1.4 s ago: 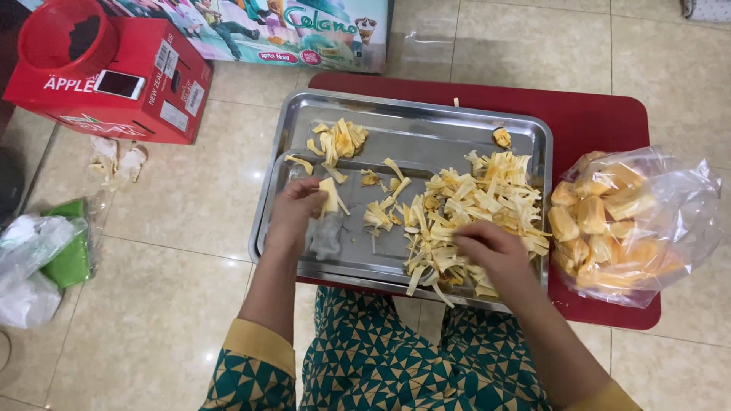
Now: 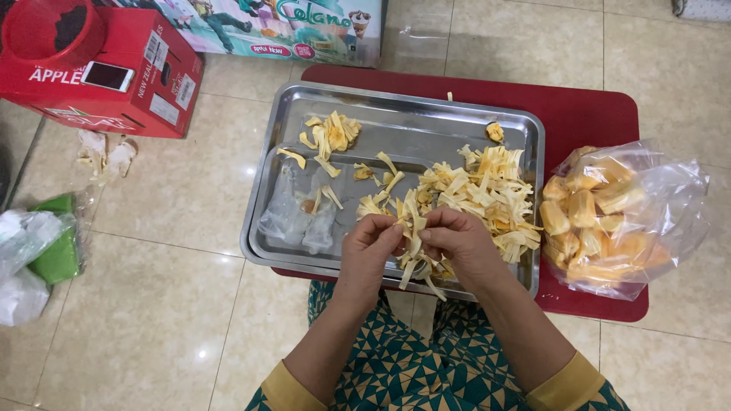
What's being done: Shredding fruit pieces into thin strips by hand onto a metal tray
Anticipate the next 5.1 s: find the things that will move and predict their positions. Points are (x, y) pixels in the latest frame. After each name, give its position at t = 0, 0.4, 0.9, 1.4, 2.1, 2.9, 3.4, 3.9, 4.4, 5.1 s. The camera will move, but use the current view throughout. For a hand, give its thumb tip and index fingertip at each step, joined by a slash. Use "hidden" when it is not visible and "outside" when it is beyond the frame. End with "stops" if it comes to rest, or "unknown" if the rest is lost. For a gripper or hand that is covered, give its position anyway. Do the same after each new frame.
pale yellow jackfruit piece: (411, 232) (415, 229) (354, 199) (328, 131) hidden hidden hidden hidden hidden hidden
left hand: (400, 226)/(402, 224) (379, 227)/(378, 225) (345, 199)/(344, 197) (323, 133)/(320, 126) (265, 148)/(271, 138) (310, 154)/(308, 134) (318, 190)/(315, 191) (317, 189)/(319, 191) (315, 192)/(316, 195) (327, 205)/(314, 196)
right hand: (421, 235)/(418, 227) (443, 232)/(441, 224) (464, 233)/(473, 242) (493, 261)/(497, 258) (502, 263)/(502, 262) (473, 251)/(475, 246) (329, 193)/(329, 192) (341, 172)/(346, 167) (351, 167)/(353, 168) (330, 203)/(344, 188)

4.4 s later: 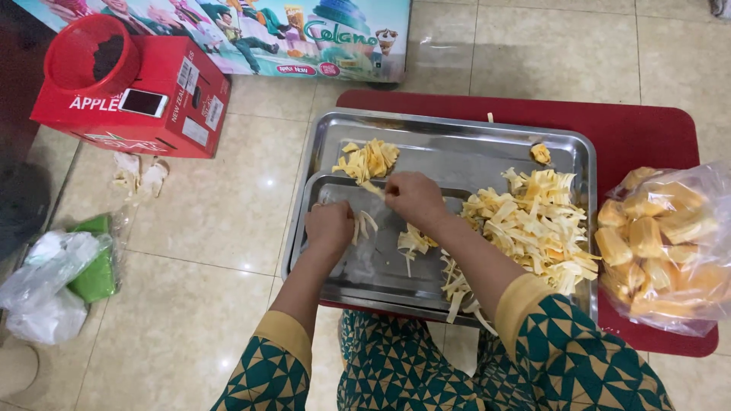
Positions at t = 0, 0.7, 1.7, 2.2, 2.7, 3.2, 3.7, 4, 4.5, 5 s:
large heap of jackfruit strips: (525, 235) (525, 235) (525, 235) (529, 249) (538, 252) (522, 250) (539, 251) (548, 253) (517, 256) (510, 255)
left hand: (347, 218)/(348, 220) (361, 234)/(347, 223) (378, 243)/(370, 228) (406, 250)/(399, 220) (464, 235)/(461, 210) (435, 234)/(440, 215) (466, 229)/(466, 208) (476, 256)/(479, 237) (481, 273)/(485, 252) (475, 287)/(480, 259)
right hand: (386, 194)/(387, 195) (364, 231)/(377, 214) (420, 231)/(422, 199) (475, 240)/(467, 239) (565, 187)/(564, 174) (520, 168)/(520, 160) (507, 280)/(509, 266) (529, 317)/(518, 307) (532, 233)/(542, 209) (544, 241)/(530, 224)

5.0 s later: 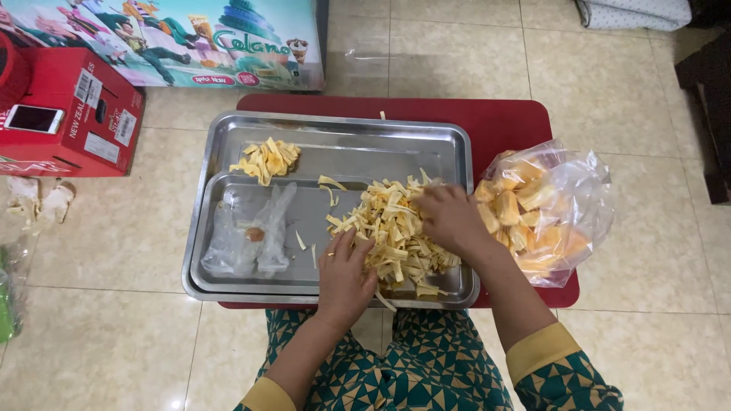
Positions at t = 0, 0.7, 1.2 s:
left hand: (371, 269)/(373, 241) (366, 272)/(364, 262) (320, 313)/(300, 345)
right hand: (426, 219)/(415, 205) (456, 254)/(456, 249) (506, 248)/(499, 238)

